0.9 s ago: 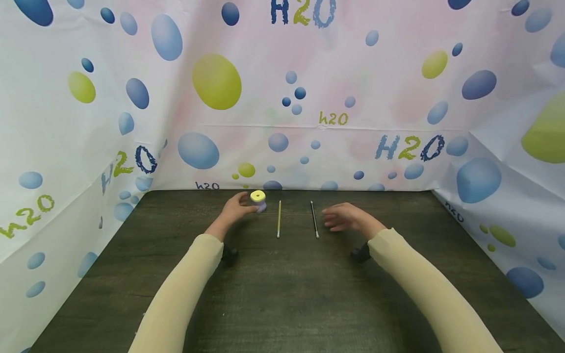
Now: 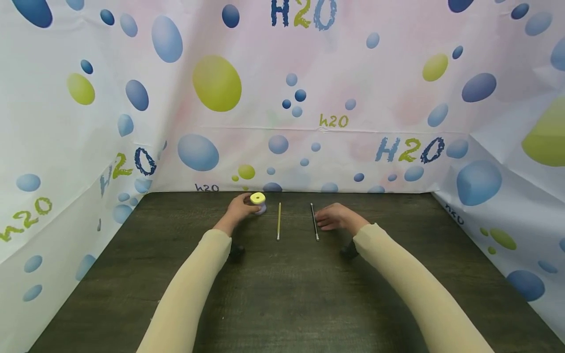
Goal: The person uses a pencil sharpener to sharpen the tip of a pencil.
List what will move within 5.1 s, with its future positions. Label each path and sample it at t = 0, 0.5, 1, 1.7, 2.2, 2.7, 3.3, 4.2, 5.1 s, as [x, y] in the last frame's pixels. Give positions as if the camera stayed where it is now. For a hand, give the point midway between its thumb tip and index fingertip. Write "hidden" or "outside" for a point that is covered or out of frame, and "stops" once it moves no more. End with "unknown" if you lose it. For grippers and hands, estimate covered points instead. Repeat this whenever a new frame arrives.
purple pencil sharpener with yellow lid: [259, 203] [259, 203] [259, 203] [258, 202] [258, 202] [260, 200] [256, 199] [252, 203] [256, 217]
black pencil: [314, 221] [314, 221] [315, 221] [316, 219] [317, 217] [318, 213] [324, 207] [335, 210] [333, 226]
left hand: [254, 201] [256, 202] [257, 203] [255, 202] [256, 203] [258, 200] [255, 199] [251, 206] [255, 220]
right hand: [316, 215] [314, 218] [313, 221] [313, 219] [317, 217] [318, 214] [324, 205] [334, 209] [332, 226]

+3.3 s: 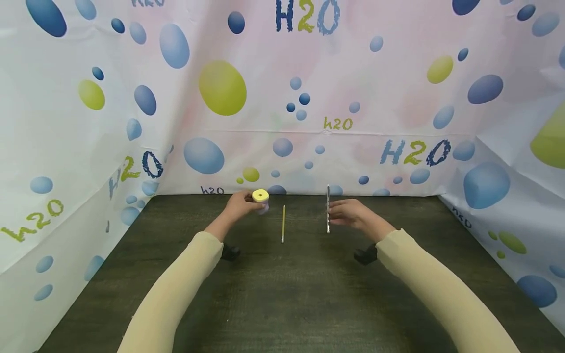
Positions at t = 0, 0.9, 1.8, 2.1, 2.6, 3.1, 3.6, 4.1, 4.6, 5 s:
purple pencil sharpener with yellow lid: [260, 201] [257, 205] [261, 219] [265, 220] [274, 223] [279, 227] [279, 231] [278, 232] [283, 238] [283, 234]
black pencil: [328, 209] [339, 212] [337, 228] [333, 231] [325, 239] [321, 244] [320, 240] [318, 237] [317, 238] [316, 234]
left hand: [260, 201] [256, 208] [260, 222] [264, 223] [274, 226] [280, 229] [281, 233] [284, 235] [288, 240] [286, 233]
right hand: [329, 208] [339, 211] [337, 228] [333, 232] [325, 240] [320, 246] [319, 243] [320, 240] [314, 240] [314, 234]

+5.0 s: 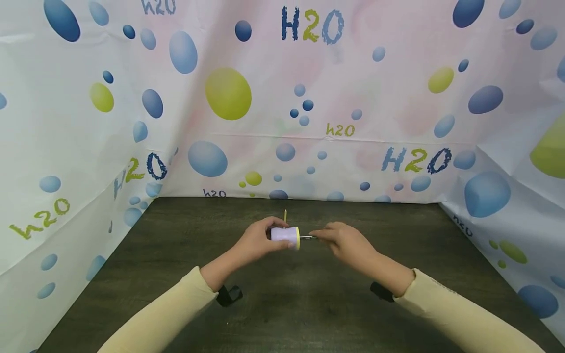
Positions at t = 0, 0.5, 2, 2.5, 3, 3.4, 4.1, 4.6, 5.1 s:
right hand: [316, 238] [315, 232] [317, 246] [324, 229] [327, 248] [318, 228] [320, 245] [322, 230] [322, 250]

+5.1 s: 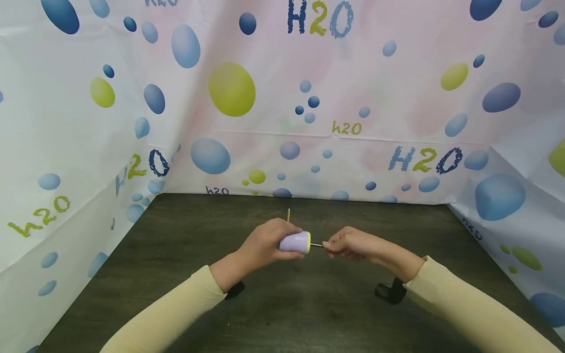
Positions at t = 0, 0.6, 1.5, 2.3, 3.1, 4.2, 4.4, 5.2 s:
purple pencil sharpener with yellow lid: [296, 242] [293, 235] [286, 234] [294, 238] stops
black pencil: [328, 246] [327, 232] [319, 230] [326, 242] [325, 242] [324, 238] stops
left hand: [300, 244] [297, 233] [291, 231] [300, 241] [301, 245] [297, 238] stops
right hand: [327, 252] [327, 231] [321, 233] [323, 248] [324, 256] [323, 240] [318, 243] [323, 235]

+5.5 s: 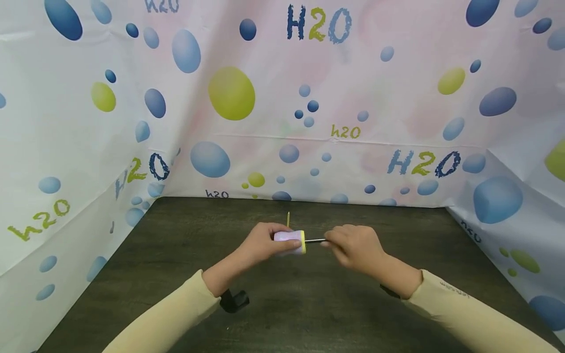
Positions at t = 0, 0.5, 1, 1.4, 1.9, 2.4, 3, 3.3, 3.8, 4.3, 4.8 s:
black pencil: [324, 239] [324, 250] [328, 243] [328, 242] [329, 252] [325, 240] [327, 248] [327, 242] [325, 241] [324, 253] [319, 235]
left hand: [296, 241] [297, 249] [297, 243] [301, 243] [302, 250] [296, 239] [301, 249] [300, 244] [297, 242] [296, 253] [293, 237]
right hand: [322, 242] [321, 256] [328, 240] [327, 248] [326, 260] [329, 241] [330, 256] [324, 249] [328, 241] [325, 262] [319, 239]

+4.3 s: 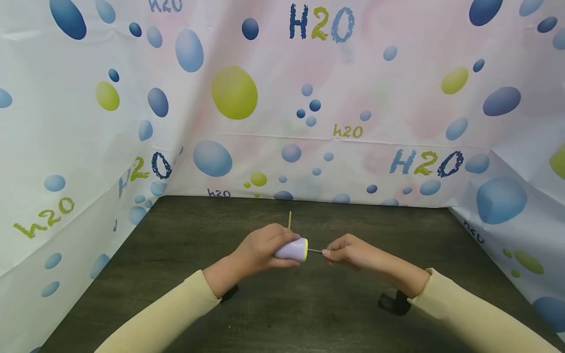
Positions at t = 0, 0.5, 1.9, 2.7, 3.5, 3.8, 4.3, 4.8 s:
purple pencil sharpener with yellow lid: [292, 249] [288, 235] [292, 238] [298, 238] [294, 244] [295, 241] [301, 244] [294, 247]
black pencil: [326, 252] [321, 235] [325, 239] [330, 240] [328, 241] [328, 243] [333, 247] [328, 243]
left hand: [298, 252] [295, 236] [300, 243] [304, 244] [298, 244] [301, 244] [307, 247] [299, 246]
right hand: [327, 261] [321, 238] [322, 245] [326, 248] [332, 240] [328, 247] [331, 252] [330, 245]

